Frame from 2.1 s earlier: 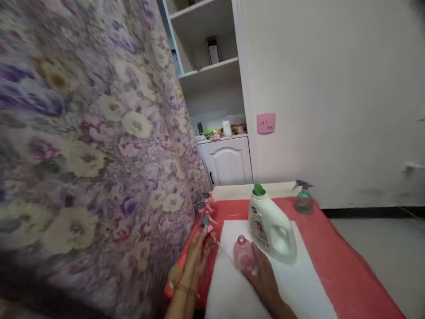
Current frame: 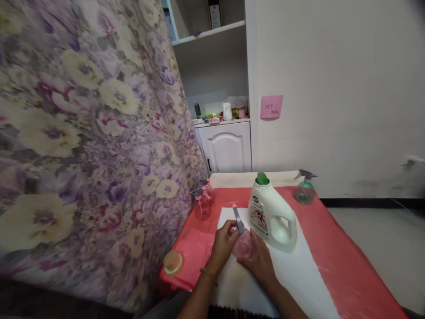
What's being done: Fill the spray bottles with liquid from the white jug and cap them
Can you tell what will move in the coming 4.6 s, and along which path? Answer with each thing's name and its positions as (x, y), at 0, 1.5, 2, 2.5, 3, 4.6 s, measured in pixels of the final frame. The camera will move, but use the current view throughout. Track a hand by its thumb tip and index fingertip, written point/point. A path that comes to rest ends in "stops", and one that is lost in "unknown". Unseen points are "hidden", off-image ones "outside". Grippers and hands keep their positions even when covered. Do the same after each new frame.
clear pink bottle: (243, 246) (246, 270) (247, 277) (244, 278) (245, 280) (245, 284)
grey and pink spray head: (238, 221) (227, 222) (229, 225) stops
left hand: (240, 231)/(241, 227) (232, 239)/(234, 230) (229, 240)/(235, 232) (230, 239)/(231, 230) (225, 235)/(230, 233) (227, 238)/(235, 235)
right hand: (242, 256)/(249, 230) (249, 282)/(246, 247) (251, 282)/(242, 250) (250, 275)/(242, 250) (248, 278)/(241, 250) (254, 265)/(238, 266)

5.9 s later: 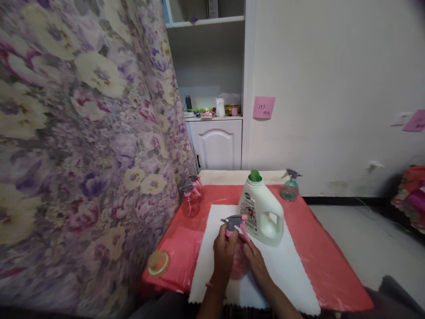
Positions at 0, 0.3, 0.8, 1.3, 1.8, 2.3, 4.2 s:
clear pink bottle: (238, 258) (243, 258) (239, 260) (240, 258) (240, 258) (241, 258) (235, 273)
grey and pink spray head: (234, 223) (239, 230) (237, 229) (237, 231) (236, 231) (238, 231) (222, 226)
left hand: (236, 233)/(236, 232) (240, 238)/(238, 229) (242, 242)/(235, 233) (241, 241)/(234, 237) (241, 244)/(238, 234) (242, 244)/(236, 236) (224, 234)/(228, 229)
right hand: (242, 249)/(238, 234) (235, 268)/(240, 238) (235, 269)/(238, 239) (235, 269)/(239, 238) (234, 270)/(239, 238) (234, 270)/(239, 239) (239, 251)/(228, 244)

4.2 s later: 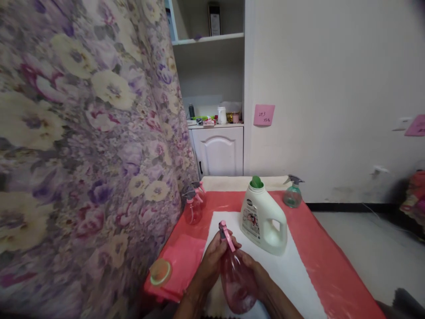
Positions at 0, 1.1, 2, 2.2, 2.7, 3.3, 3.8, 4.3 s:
grey and pink spray head: (224, 233) (241, 250) (241, 251) (242, 249) (238, 252) (236, 250) stops
left hand: (227, 241)/(231, 235) (238, 258)/(241, 244) (240, 258)/(243, 248) (238, 258)/(244, 250) (240, 262)/(240, 244) (242, 272)/(240, 252) (241, 266)/(240, 252) (241, 266)/(241, 247)
right hand: (242, 258)/(230, 251) (240, 258)/(236, 244) (243, 278)/(241, 248) (253, 256)/(248, 246) (238, 257)/(240, 257) (234, 257)/(243, 256) (235, 258)/(242, 250) (237, 261)/(237, 259)

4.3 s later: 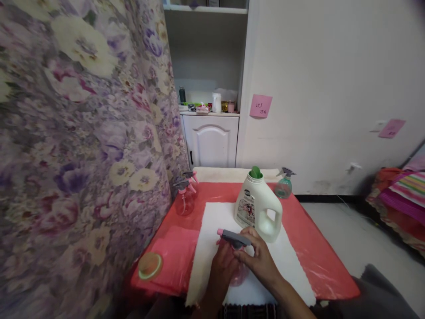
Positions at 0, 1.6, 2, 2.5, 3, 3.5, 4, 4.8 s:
clear pink bottle: (237, 270) hidden (239, 269) (239, 267) (239, 268) (235, 262) (229, 260) (222, 259)
grey and pink spray head: (234, 238) (239, 235) (238, 235) (238, 234) (238, 234) (231, 228) (212, 225) (199, 221)
right hand: (235, 252)/(235, 249) (233, 249)/(241, 245) (239, 251)/(234, 243) (236, 253)/(233, 240) (236, 251)/(235, 238) (234, 270)/(240, 233) (227, 280)/(234, 240) (237, 262)/(227, 247)

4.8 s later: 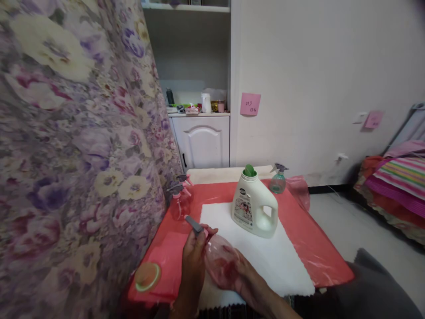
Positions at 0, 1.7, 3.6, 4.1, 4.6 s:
clear pink bottle: (222, 261) (236, 253) hidden (284, 195) (284, 197)
grey and pink spray head: (195, 226) (233, 230) hidden (287, 178) (289, 180)
right hand: (237, 263)/(226, 249) (233, 268)/(245, 234) unknown

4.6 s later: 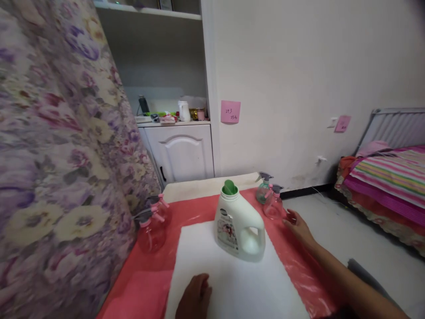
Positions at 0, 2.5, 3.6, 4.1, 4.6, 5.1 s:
pink spray bottle with grey trigger head: (150, 233) (189, 275) outside (253, 318) outside outside
right hand: (283, 219)/(286, 211) (255, 309)/(248, 283) outside/(250, 301) outside/(251, 296) outside/(253, 293) outside/(255, 292)

